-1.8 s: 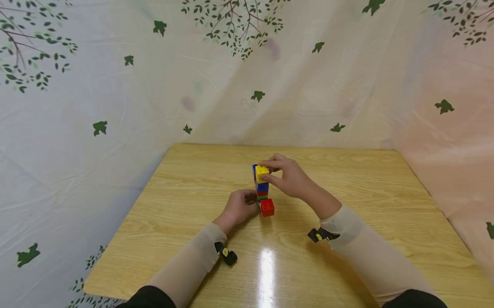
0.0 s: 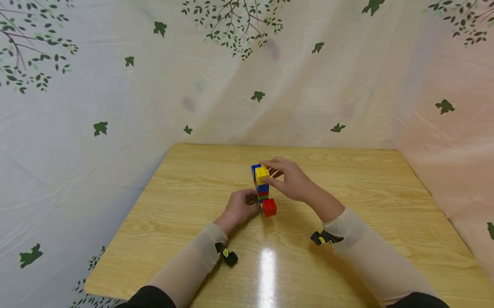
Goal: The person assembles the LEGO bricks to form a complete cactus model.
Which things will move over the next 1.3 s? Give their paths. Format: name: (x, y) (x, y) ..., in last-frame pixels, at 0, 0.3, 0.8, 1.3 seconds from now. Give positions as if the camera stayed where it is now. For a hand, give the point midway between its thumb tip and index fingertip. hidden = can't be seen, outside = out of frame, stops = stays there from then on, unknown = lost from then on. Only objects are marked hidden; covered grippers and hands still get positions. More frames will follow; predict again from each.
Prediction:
right hand: (263, 172) (276, 185) (282, 202) (287, 199)

